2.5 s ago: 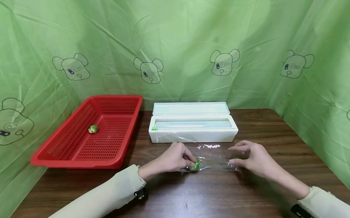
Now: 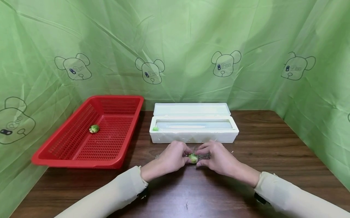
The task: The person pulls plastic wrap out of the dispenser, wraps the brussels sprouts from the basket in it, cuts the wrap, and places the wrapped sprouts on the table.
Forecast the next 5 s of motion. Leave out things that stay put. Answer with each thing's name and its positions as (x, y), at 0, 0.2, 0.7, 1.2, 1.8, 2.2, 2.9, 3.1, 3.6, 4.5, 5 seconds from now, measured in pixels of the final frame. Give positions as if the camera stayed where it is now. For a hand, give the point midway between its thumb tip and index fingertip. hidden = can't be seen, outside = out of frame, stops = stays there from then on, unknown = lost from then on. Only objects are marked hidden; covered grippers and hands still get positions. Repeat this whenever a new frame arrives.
brussels sprout: (193, 159) (193, 158) (192, 156) (193, 153) (193, 150) (192, 149) (192, 151) stops
left hand: (192, 159) (192, 159) (190, 158) (191, 154) (190, 151) (188, 151) (188, 151) (188, 151) (183, 148) (154, 130) (154, 129)
right hand: (194, 162) (193, 162) (193, 157) (194, 154) (194, 152) (194, 152) (196, 153) (196, 153) (195, 149) (163, 132) (152, 128)

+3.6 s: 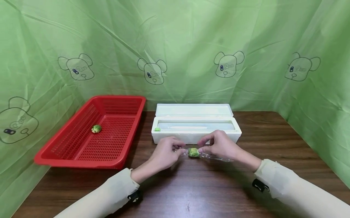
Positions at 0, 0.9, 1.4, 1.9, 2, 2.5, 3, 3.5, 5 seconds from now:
green slide cutter: (157, 129) (157, 129) (156, 129) (155, 129) (155, 129) (155, 130) (155, 130) (159, 130) (173, 129)
left hand: (185, 148) (156, 130) stops
right hand: (198, 150) (165, 132) (154, 129) (151, 130) (152, 130) (154, 131) (154, 132) (158, 132) (172, 131)

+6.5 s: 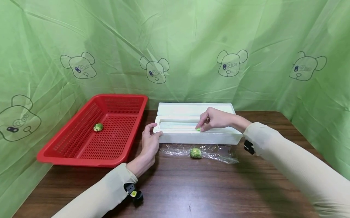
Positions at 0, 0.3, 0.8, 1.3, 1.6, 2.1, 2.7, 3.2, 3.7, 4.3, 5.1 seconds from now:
green slide cutter: (199, 129) (203, 129) (212, 129) (216, 130) (221, 129) (235, 130) (239, 130) stops
left hand: (158, 130) (158, 130) (158, 130) (158, 130) (158, 129) (158, 129) (158, 129) (157, 128) (170, 146) (172, 160) (165, 131)
right hand: (199, 131) (203, 131) (213, 132) (216, 132) (222, 132) (235, 133) (239, 132) (235, 142) (228, 166) (228, 156) (236, 135)

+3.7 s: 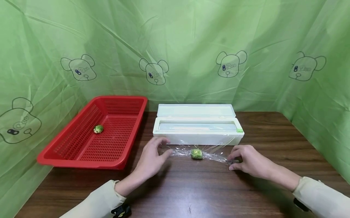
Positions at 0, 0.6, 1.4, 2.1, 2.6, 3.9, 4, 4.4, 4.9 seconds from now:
left hand: (169, 147) (172, 161) (165, 133) (162, 135) (163, 133) (164, 141) (164, 142) (165, 147) (169, 151)
right hand: (228, 167) (228, 157) (236, 136) (237, 138) (236, 139) (235, 146) (235, 147) (235, 148) (235, 149)

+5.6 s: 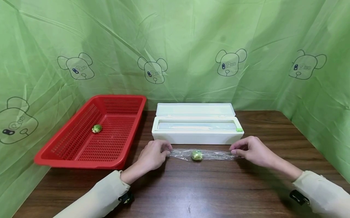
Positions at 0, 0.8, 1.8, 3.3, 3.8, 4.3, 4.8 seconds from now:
brussels sprout: (197, 156) (197, 156) (198, 155) (202, 165) stops
clear plastic wrap sheet: (200, 155) (201, 155) (199, 156) (207, 176) (208, 176) (202, 167) (204, 162)
left hand: (169, 153) (180, 153) (191, 158) (195, 163) (198, 167) (199, 170) (197, 165)
right hand: (232, 153) (224, 153) (206, 160) (211, 180) (210, 186) (208, 176) (206, 166)

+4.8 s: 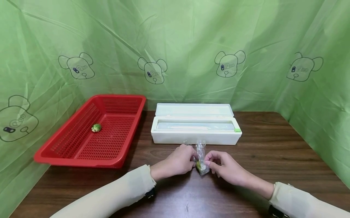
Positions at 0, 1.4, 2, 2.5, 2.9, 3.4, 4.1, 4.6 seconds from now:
brussels sprout: (201, 166) (197, 168) (197, 167) (197, 168) (197, 168) (197, 169) (197, 173) (197, 173)
clear plastic wrap sheet: (202, 162) (200, 160) (200, 162) (198, 161) (198, 162) (197, 168) (198, 175) (197, 174)
left hand: (195, 165) (200, 166) (197, 166) (199, 169) (198, 167) (196, 168) (193, 171) (194, 177)
right hand: (204, 165) (201, 169) (201, 159) (198, 155) (198, 155) (198, 167) (200, 176) (201, 177)

